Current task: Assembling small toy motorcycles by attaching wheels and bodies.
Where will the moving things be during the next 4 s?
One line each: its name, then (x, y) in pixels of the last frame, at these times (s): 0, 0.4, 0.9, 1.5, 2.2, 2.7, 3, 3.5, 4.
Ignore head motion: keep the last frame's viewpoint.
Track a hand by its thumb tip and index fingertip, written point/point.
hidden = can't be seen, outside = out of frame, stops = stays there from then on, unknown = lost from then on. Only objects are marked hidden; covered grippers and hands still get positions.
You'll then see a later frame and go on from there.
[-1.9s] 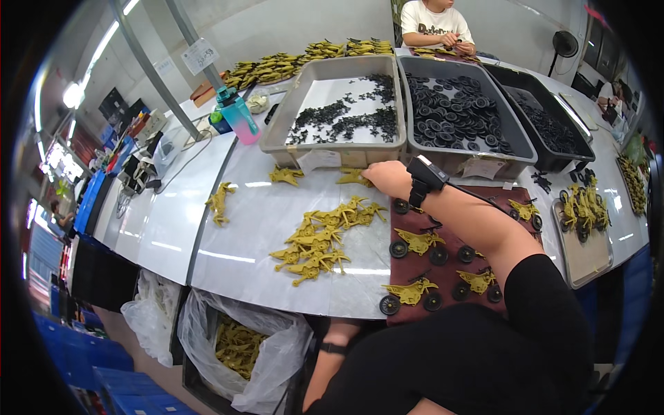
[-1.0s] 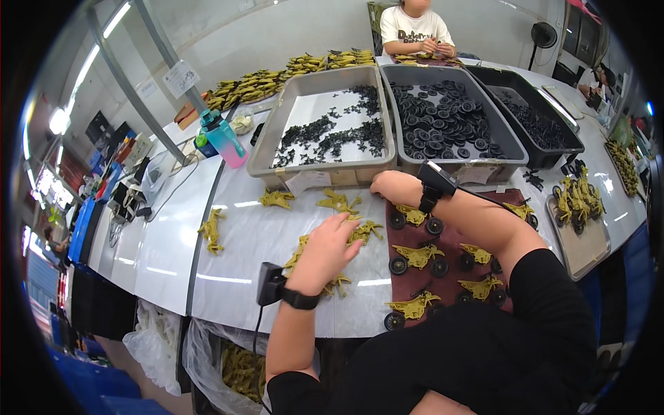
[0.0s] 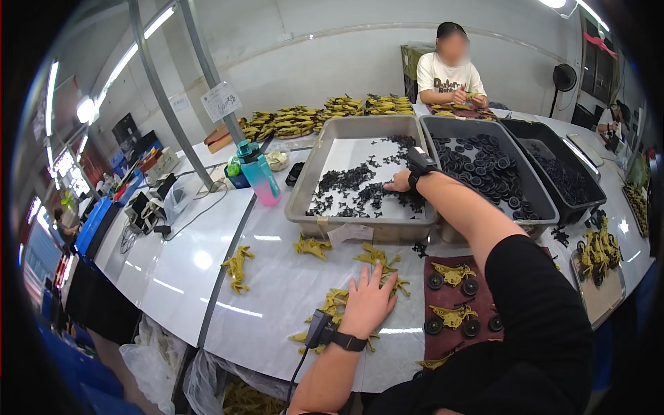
handful of small black plastic parts: hidden (386, 211) hidden hidden (386, 195) (390, 189) (396, 227) (404, 236) (404, 251)
right hand: (382, 187)/(396, 181) (397, 222)/(380, 210) (392, 220)/(388, 219) (394, 223)/(389, 223) (382, 195)/(390, 196) (385, 188)/(392, 189) (387, 223)/(395, 220) (403, 253)/(407, 246) (419, 249)/(407, 248)

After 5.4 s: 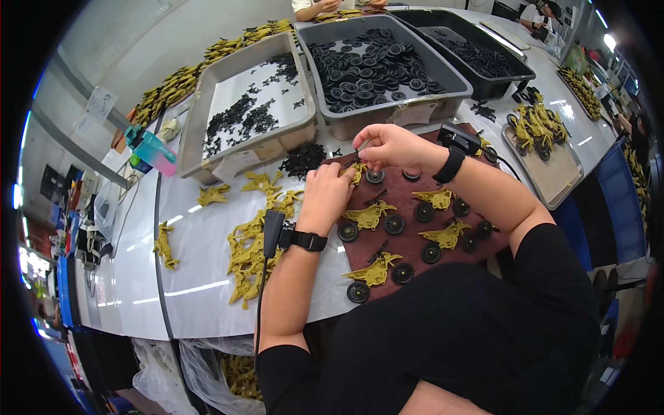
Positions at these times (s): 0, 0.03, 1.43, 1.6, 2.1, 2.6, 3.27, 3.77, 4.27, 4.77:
yellow toy motorcycle with black wheels: hidden hidden (410, 160) (410, 160) (410, 160) (410, 160) (410, 160) (410, 160) (410, 160) (431, 157)
left hand: (351, 189)/(352, 172) (350, 189)/(350, 173) (341, 190)/(344, 181) (341, 193)/(345, 182) (344, 189)/(344, 180) (345, 191)/(345, 184) (342, 195)/(344, 180) (340, 202)/(343, 192) (363, 228)/(357, 218) (407, 179)/(419, 163)
right hand: (360, 153)/(354, 152) (361, 154)/(355, 153) (366, 182)/(369, 179) (366, 183)/(369, 181) (368, 180)/(371, 179) (365, 186)/(371, 184) (341, 146)/(343, 143) (333, 150)/(334, 147) (410, 172)/(412, 167) (439, 165)/(441, 163)

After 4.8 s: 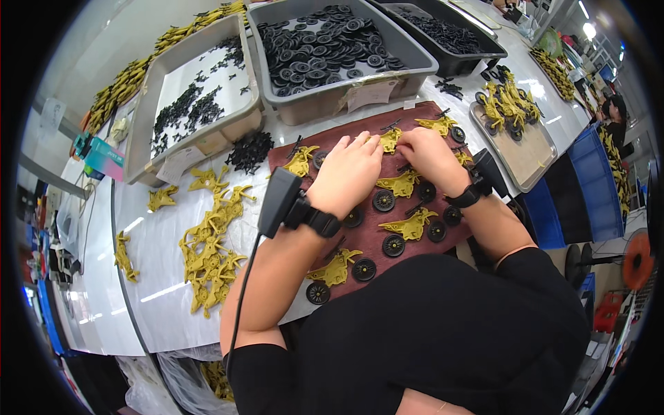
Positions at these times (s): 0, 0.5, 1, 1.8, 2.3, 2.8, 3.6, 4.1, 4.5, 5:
yellow toy motorcycle with black wheels: (390, 140) (392, 139) (392, 140) (387, 135) (387, 133) (388, 132) (376, 137) (368, 140) stops
left hand: (364, 165)/(377, 146) (370, 159)/(382, 143) (374, 157)/(382, 144) (379, 150)/(372, 146) (375, 157)/(376, 150) (375, 157)/(375, 147) (259, 194)/(255, 172) (275, 184)/(275, 163) (344, 169)/(353, 148) (422, 135)/(425, 130)
right hand: (400, 147)/(402, 145) (399, 153)/(404, 154) (402, 149)/(407, 152) (398, 145)/(401, 144) (398, 153)/(400, 154) (393, 145)/(404, 146) (266, 134)/(260, 129) (303, 119)/(297, 118) (437, 106)/(437, 110) (465, 144)/(465, 140)

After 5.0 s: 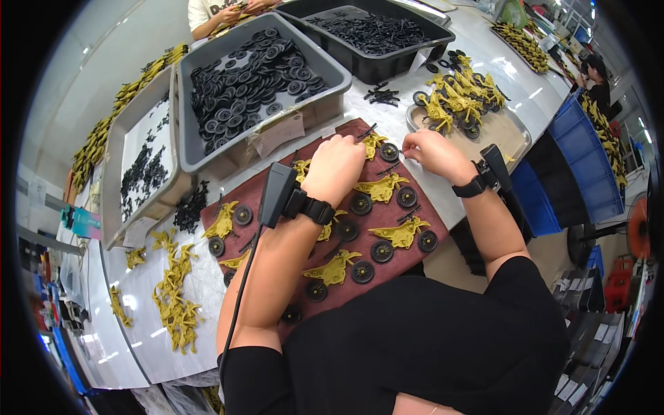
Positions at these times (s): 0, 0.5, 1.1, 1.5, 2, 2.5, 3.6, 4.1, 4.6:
left hand: (350, 160)/(354, 153) (341, 153)/(340, 154) (353, 162)/(357, 156) (353, 162)/(352, 159) (355, 162)/(355, 161) (356, 163)/(357, 162) (364, 203)/(370, 192) (368, 202)/(368, 192) (356, 199)/(367, 184)
right hand: (408, 155)/(408, 151) (391, 145)/(387, 143) (380, 156)/(381, 154) (380, 159)/(383, 158) (379, 154)/(384, 153) (378, 156)/(385, 158) (400, 159)/(403, 154) (399, 178)/(387, 167) (401, 181)/(395, 177)

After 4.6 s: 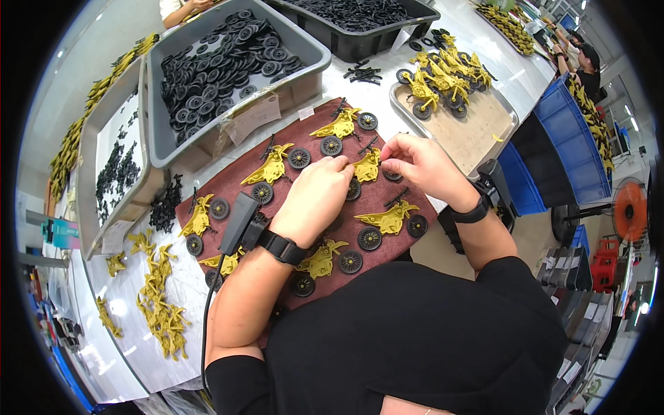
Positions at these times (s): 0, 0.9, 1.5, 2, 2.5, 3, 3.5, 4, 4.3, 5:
yellow toy motorcycle with black wheels: hidden hidden hidden hidden hidden (306, 211) (293, 213) stops
left hand: (338, 185)/(350, 168) (344, 190)/(358, 170) (342, 188)/(354, 170) (349, 189)/(356, 172) (331, 190)/(346, 169) (282, 235)/(302, 209) (279, 240)/(281, 221) (279, 243)/(285, 218) (284, 240)/(286, 223) (287, 241)/(287, 226)
right hand: (386, 164)/(379, 159) (384, 169)/(378, 162) (382, 182)/(385, 179) (381, 181)/(387, 180) (404, 137)/(410, 134) (404, 137)/(408, 131) (326, 207)/(323, 199) (318, 216)/(325, 215) stops

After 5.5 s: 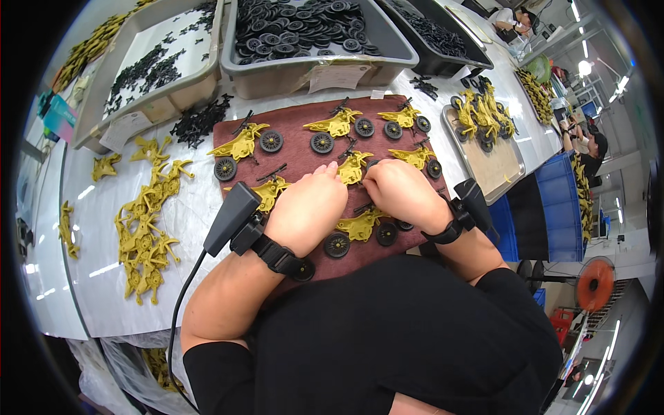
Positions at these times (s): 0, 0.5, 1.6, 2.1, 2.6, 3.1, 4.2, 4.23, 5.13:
left hand: (327, 198)/(328, 190) (328, 198)/(326, 192) (242, 198)/(251, 182) (246, 194)/(242, 192) (247, 192)/(242, 190) (247, 193)/(244, 191) (263, 199)/(256, 203) (264, 199)/(256, 203) (255, 201)/(256, 198)
right hand: (368, 184)/(372, 186) (363, 181)/(375, 182) (244, 129)/(240, 122) (333, 148)/(321, 143) (303, 187)/(301, 179) (293, 188)/(278, 182) (282, 208)/(289, 203) stops

